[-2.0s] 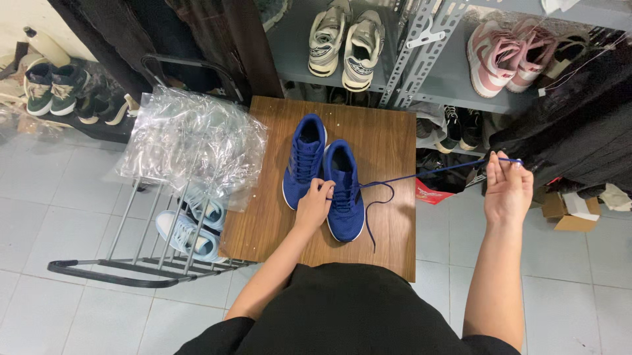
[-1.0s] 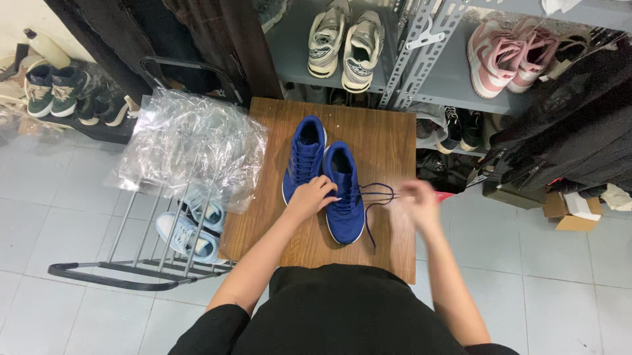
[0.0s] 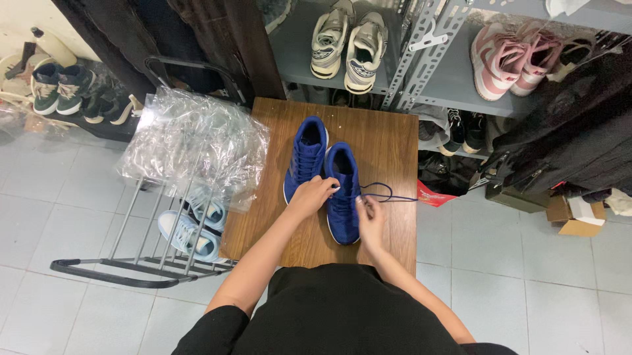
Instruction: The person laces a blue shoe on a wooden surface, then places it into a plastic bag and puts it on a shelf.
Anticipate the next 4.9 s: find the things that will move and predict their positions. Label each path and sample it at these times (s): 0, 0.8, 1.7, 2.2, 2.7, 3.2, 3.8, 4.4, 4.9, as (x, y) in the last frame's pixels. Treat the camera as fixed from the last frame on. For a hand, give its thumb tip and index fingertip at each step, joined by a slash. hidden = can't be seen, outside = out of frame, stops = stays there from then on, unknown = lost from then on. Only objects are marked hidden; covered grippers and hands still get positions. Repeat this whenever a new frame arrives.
dark blue shoelace: (373, 196) (372, 198) (364, 203) (349, 192) (358, 187) (343, 197) (342, 205) (349, 198) (351, 199)
left hand: (336, 190)/(335, 186) (347, 177)/(344, 167) (339, 179)/(337, 180) (218, 171)/(227, 167) (358, 189)/(363, 182) (308, 202)/(311, 209) (294, 225)/(292, 228) (350, 192)/(351, 185) (354, 190)/(353, 189)
right hand: (356, 202)/(365, 197) (388, 209)/(386, 211) (394, 211)/(389, 210) (424, 183)/(434, 179) (442, 171)/(440, 156) (403, 189)/(404, 180) (371, 189)/(372, 187) (360, 186)/(365, 184) (361, 184)/(364, 178)

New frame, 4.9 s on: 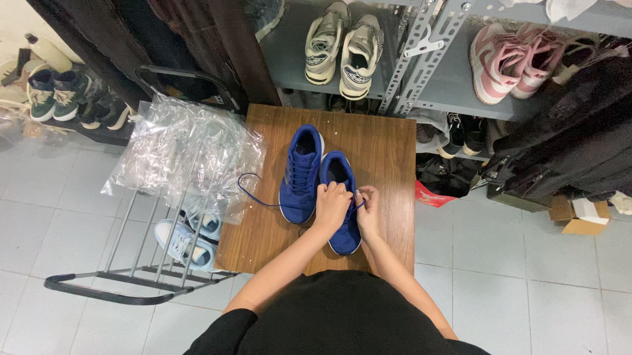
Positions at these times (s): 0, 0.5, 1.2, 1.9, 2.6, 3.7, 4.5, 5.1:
dark blue shoelace: (348, 208) (325, 198) (269, 198) (268, 191) (269, 199) (273, 202) (367, 198) (348, 211)
left hand: (350, 201)/(349, 199) (319, 194)/(322, 194) (188, 189)/(183, 191) (193, 174)/(187, 176) (256, 183)/(226, 170) (332, 197)/(328, 195) (342, 188)/(334, 185) (320, 199)/(316, 187)
right hand: (358, 193)/(361, 187) (361, 197)/(353, 190) (350, 208)/(351, 195) (345, 214)/(346, 209) (356, 214)/(355, 210) (354, 205)/(347, 194) (452, 190)/(441, 194) (346, 245)/(361, 230)

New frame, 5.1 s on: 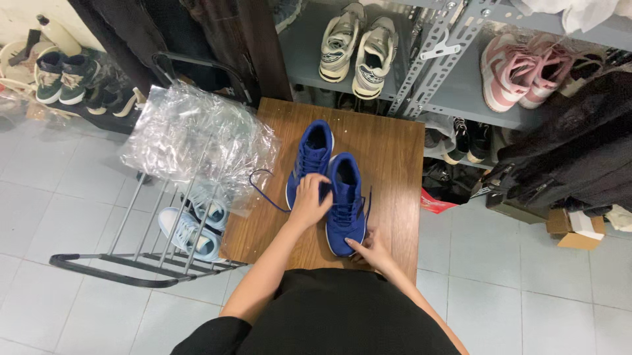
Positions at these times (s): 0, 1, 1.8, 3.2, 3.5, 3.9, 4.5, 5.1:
dark blue shoelace: (354, 209) (317, 198) (320, 198) (318, 211) (323, 214) (325, 212) (327, 207) (334, 210)
left hand: (330, 194)/(326, 182) (296, 183)/(290, 184) (290, 193)/(291, 186) (328, 198)/(327, 199) (328, 197)/(324, 200) (322, 199)/(324, 194) (327, 192)/(325, 193) (338, 197)/(339, 192)
right hand: (350, 242)/(366, 228) (350, 210)/(349, 199) (355, 213)/(352, 214) (345, 202)/(344, 198) (340, 205)/(339, 199) (339, 202)/(339, 197) (338, 203)/(337, 195) (352, 203)/(353, 201)

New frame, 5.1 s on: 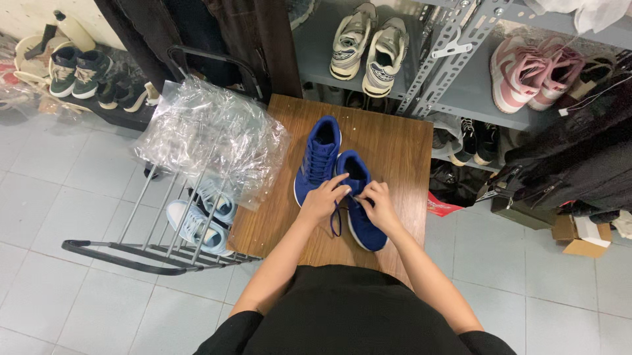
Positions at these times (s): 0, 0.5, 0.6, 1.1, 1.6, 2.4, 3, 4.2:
dark blue shoelace: (342, 206) (384, 192) (386, 193) (391, 205) (384, 207) (378, 219) (376, 220) (380, 204)
left hand: (346, 194)/(348, 188) (341, 196)/(341, 193) (343, 196)/(343, 192) (358, 189)/(357, 177) (358, 188)/(354, 187) (373, 217)/(375, 193) (367, 215)/(362, 207) (381, 194)/(387, 201)
right hand: (360, 200)/(361, 198) (473, 174)/(474, 175) (483, 178)/(482, 178) (490, 206)/(498, 204) (369, 209)/(373, 198) (363, 232)/(363, 231) (368, 231)/(366, 231) (424, 201)/(427, 212)

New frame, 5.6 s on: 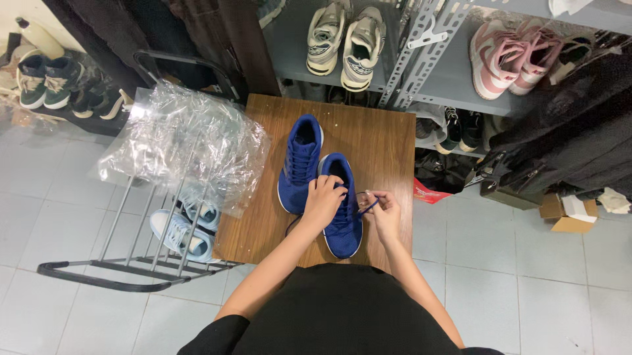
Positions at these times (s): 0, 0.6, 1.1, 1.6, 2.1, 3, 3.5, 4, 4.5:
blue sneaker: (341, 206) (342, 207) (343, 207) (340, 204) (341, 205) (339, 202) (335, 204) (330, 205) (325, 205)
dark blue shoelace: (361, 210) (362, 215) (361, 213) (358, 211) (358, 208) (354, 205) (350, 209) (342, 213) (319, 207)
left hand: (343, 198)/(345, 193) (354, 206)/(353, 200) (342, 199)/(347, 189) (347, 198)/(347, 195) (348, 198)/(348, 194) (345, 199)/(343, 195) (340, 199)/(341, 192) (334, 198)/(336, 194) (306, 177)/(303, 175)
right hand: (369, 195)/(370, 194) (367, 199)/(368, 195) (361, 196)/(361, 197) (356, 195)/(356, 197) (357, 192)/(365, 186) (357, 190)/(359, 186) (350, 190)/(356, 185) (343, 192)/(347, 180) (350, 195)/(343, 183)

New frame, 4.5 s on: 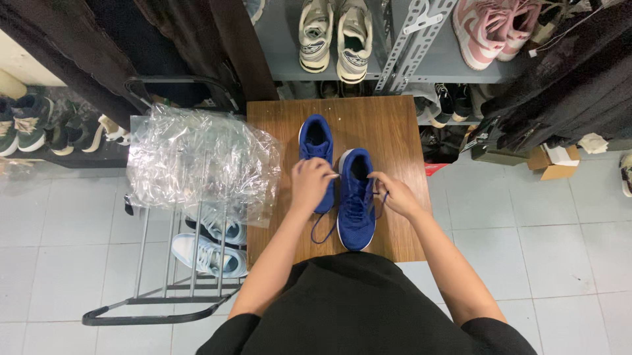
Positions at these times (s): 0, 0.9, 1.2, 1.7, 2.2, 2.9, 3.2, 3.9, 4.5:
dark blue shoelace: (352, 202) (333, 197) (364, 189) (357, 201) (357, 201) (362, 193) (345, 188) (340, 193) (355, 189)
left hand: (335, 176)/(331, 175) (279, 176)/(279, 175) (342, 178)/(345, 166) (365, 180)/(365, 177) (361, 177)/(366, 172) (323, 182)/(324, 183) (303, 170)/(299, 177) (300, 175)/(303, 179) (350, 189)/(352, 176)
right hand: (378, 185)/(369, 175) (361, 186)/(367, 181) (429, 186)/(423, 206) (351, 236)/(368, 228) (365, 224)/(377, 221) (388, 192)/(387, 185) (363, 195)/(362, 190) (372, 201)/(368, 201) (364, 189)/(358, 189)

